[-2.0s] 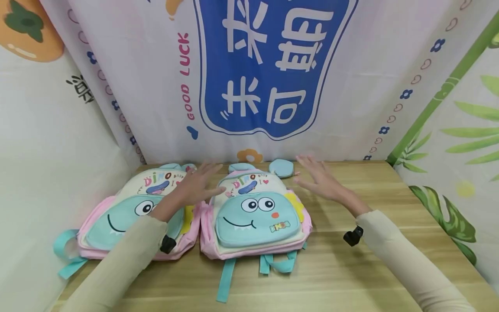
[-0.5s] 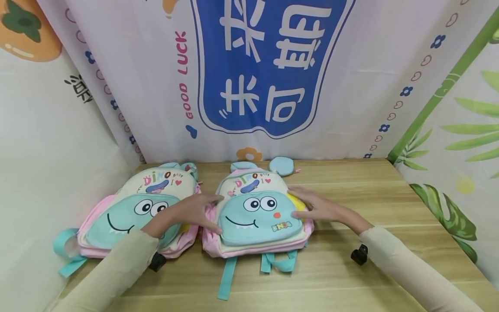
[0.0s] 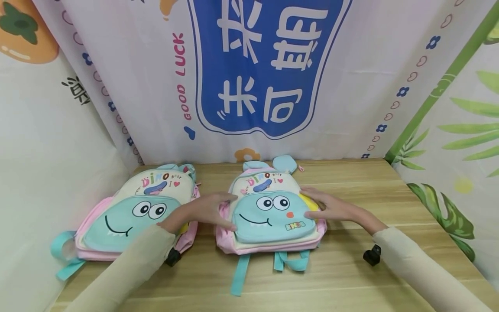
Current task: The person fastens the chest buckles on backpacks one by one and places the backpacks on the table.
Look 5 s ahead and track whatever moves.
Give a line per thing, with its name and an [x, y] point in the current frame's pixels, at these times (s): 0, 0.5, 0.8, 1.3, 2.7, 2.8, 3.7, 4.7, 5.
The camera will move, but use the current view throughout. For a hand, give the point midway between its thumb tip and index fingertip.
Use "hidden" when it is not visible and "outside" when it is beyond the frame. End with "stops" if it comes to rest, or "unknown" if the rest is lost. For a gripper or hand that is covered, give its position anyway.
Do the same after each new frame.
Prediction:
pink and teal dinosaur backpack: [271, 211] [288, 210] [300, 208] [310, 209] [311, 212] [312, 213] [330, 200] [326, 191] [325, 188]
left hand: [231, 212] [250, 210] unknown
right hand: [296, 201] [313, 201] [325, 200] [335, 201] [344, 210] [346, 211] [364, 185] [352, 171] [344, 163]

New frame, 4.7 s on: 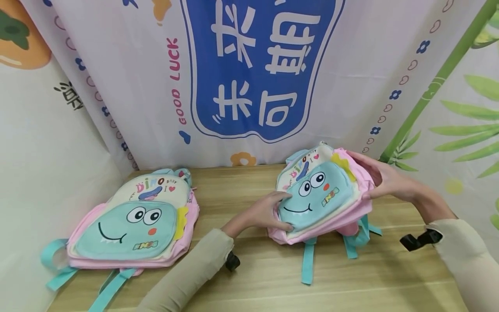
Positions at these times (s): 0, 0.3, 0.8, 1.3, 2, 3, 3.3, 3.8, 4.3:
pink and teal dinosaur backpack: [322, 193] [320, 190] [315, 185] [306, 183] [309, 180] [297, 184] [298, 184] [297, 184] [294, 185]
left hand: [285, 211] [285, 209] [285, 208] [280, 207] [295, 205] [270, 152] [276, 151] [275, 156] [271, 157]
right hand: [346, 173] [339, 165] [327, 157] [312, 152] [296, 148] [278, 152] [278, 155] [283, 160] [294, 171]

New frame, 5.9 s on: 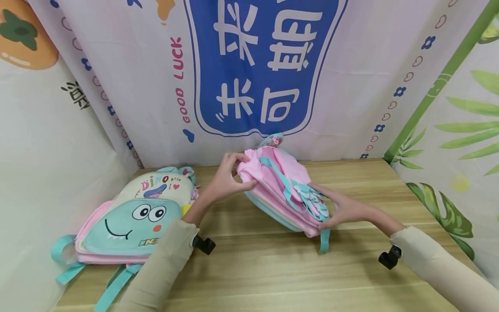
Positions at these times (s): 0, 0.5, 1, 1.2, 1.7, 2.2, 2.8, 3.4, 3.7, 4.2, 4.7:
pink and teal dinosaur backpack: [284, 190] [290, 193] [300, 195] [304, 195] [315, 195] stops
left hand: [245, 172] [249, 189] [257, 202] [264, 205] [276, 211] [281, 215] [280, 215] [300, 195] [318, 193] [327, 196] [325, 199]
right hand: [307, 203] [314, 205] [322, 207] [327, 207] [337, 206] stops

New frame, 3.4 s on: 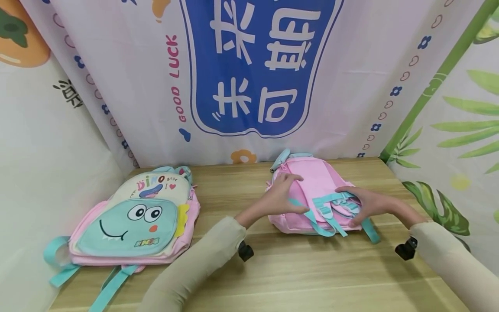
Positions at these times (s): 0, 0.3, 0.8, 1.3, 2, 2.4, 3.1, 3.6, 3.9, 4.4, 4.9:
left hand: [298, 194] [315, 193] [325, 196] [322, 199] [326, 201] [327, 202] [323, 199] [315, 196] [310, 195] [304, 196] [302, 195]

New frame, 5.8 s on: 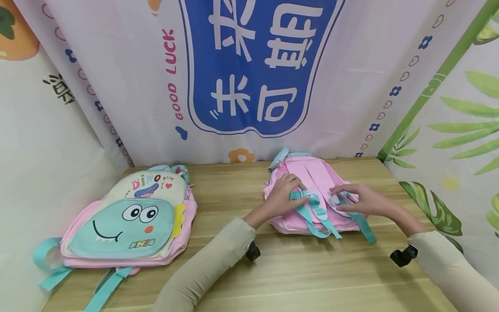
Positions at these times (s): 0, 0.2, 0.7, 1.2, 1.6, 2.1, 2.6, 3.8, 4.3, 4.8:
right hand: [327, 201] [324, 203] [321, 206] [322, 205] [324, 200] [328, 192] [327, 188] [325, 192] stops

